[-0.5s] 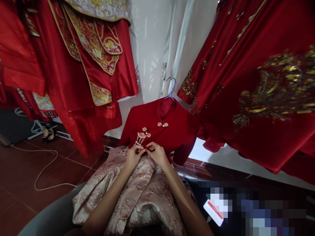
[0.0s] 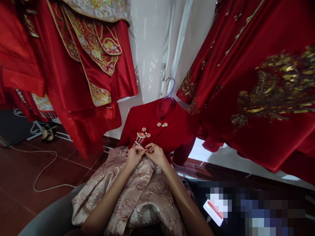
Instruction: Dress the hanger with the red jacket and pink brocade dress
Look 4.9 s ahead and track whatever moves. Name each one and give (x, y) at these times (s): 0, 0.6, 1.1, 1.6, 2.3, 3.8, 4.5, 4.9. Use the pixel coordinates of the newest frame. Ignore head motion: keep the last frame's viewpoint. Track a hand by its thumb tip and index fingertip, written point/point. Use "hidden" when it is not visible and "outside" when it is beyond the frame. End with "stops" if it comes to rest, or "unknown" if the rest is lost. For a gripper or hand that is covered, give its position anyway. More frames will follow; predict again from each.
red jacket with pearl clasps: (160, 130) (161, 130) (161, 131) (161, 131) (165, 130) (159, 137) (158, 112) (161, 113)
left hand: (147, 150)/(145, 151) (148, 129)/(150, 131) (150, 131)/(149, 131) (153, 129)/(153, 135) (161, 126)/(163, 122) (162, 124)/(163, 124) (142, 117)/(143, 104) (133, 112)/(134, 105)
right hand: (147, 152)/(146, 149) (157, 156)/(157, 153) (156, 156)/(157, 154) (156, 157)/(156, 155) (157, 157)/(157, 154) (159, 128)/(162, 122) (168, 120)/(184, 119) (184, 119)/(195, 115)

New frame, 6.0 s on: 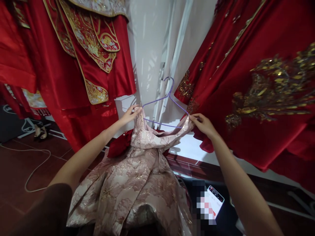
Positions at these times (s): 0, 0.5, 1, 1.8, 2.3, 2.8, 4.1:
left hand: (139, 111)/(140, 107) (131, 107)/(132, 107) (149, 120)/(148, 121) (155, 131)/(154, 133) (156, 132)/(154, 134) (159, 132)/(157, 135) (122, 108)/(124, 111)
right hand: (189, 117)/(190, 118) (197, 119)/(196, 119) (198, 127)/(198, 126) (200, 134)/(200, 132) (196, 126)/(195, 126) (180, 115)/(181, 114) (184, 112)/(184, 114)

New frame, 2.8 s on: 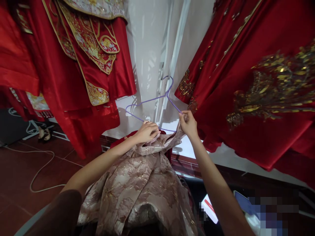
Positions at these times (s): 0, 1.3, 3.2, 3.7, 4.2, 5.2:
red jacket with pearl clasps: (123, 140) (123, 140) hidden (125, 137) (125, 142) (147, 114)
left hand: (160, 132)/(158, 135) (122, 109)/(124, 112) unknown

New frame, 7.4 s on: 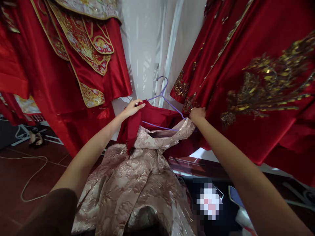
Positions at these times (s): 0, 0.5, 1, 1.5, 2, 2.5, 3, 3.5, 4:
red jacket with pearl clasps: (155, 118) (159, 119) (155, 120) (155, 116) (156, 132) stops
left hand: (145, 104)/(142, 107) (146, 108)/(143, 109) (148, 110)/(146, 110) (145, 113)/(144, 114) (157, 124)/(157, 120) (155, 124)/(153, 124) stops

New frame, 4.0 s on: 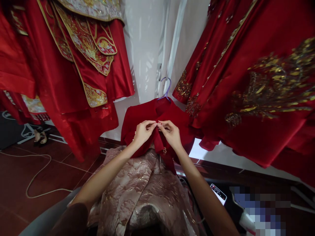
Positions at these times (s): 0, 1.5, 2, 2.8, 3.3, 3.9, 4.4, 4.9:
red jacket with pearl clasps: (157, 131) (158, 123) (157, 130) (158, 131) (158, 131) (157, 130) (159, 128) (160, 128)
left hand: (157, 125)/(158, 123) (158, 136)/(161, 129) (155, 135)/(156, 132) (154, 143)/(153, 143) (143, 134)/(139, 126) (139, 133)/(138, 132) (140, 131)/(140, 130) (141, 133)/(142, 130)
right hand: (160, 126)/(159, 123) (157, 130)/(163, 125) (163, 137)/(162, 136) (153, 147)/(156, 140) (156, 147)/(159, 142) (154, 143)/(158, 140) (143, 132)/(145, 130) (144, 131)/(145, 130)

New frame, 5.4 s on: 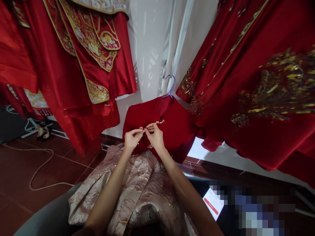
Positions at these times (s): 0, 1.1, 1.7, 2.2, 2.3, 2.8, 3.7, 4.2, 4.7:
left hand: (143, 133)/(143, 131) (148, 152)/(149, 147) (143, 148)/(141, 139) (145, 148)/(145, 139) (146, 149)/(144, 138) (144, 150)/(138, 137) (141, 147)/(141, 144) (142, 148)/(141, 147) (143, 151)/(141, 150)
right hand: (146, 130)/(148, 128) (153, 154)/(153, 151) (154, 154)/(158, 152) (154, 154)/(158, 152) (154, 153)/(157, 152) (153, 154)/(157, 152) (155, 152)/(158, 151) (154, 151)/(154, 150) (144, 149)/(142, 147)

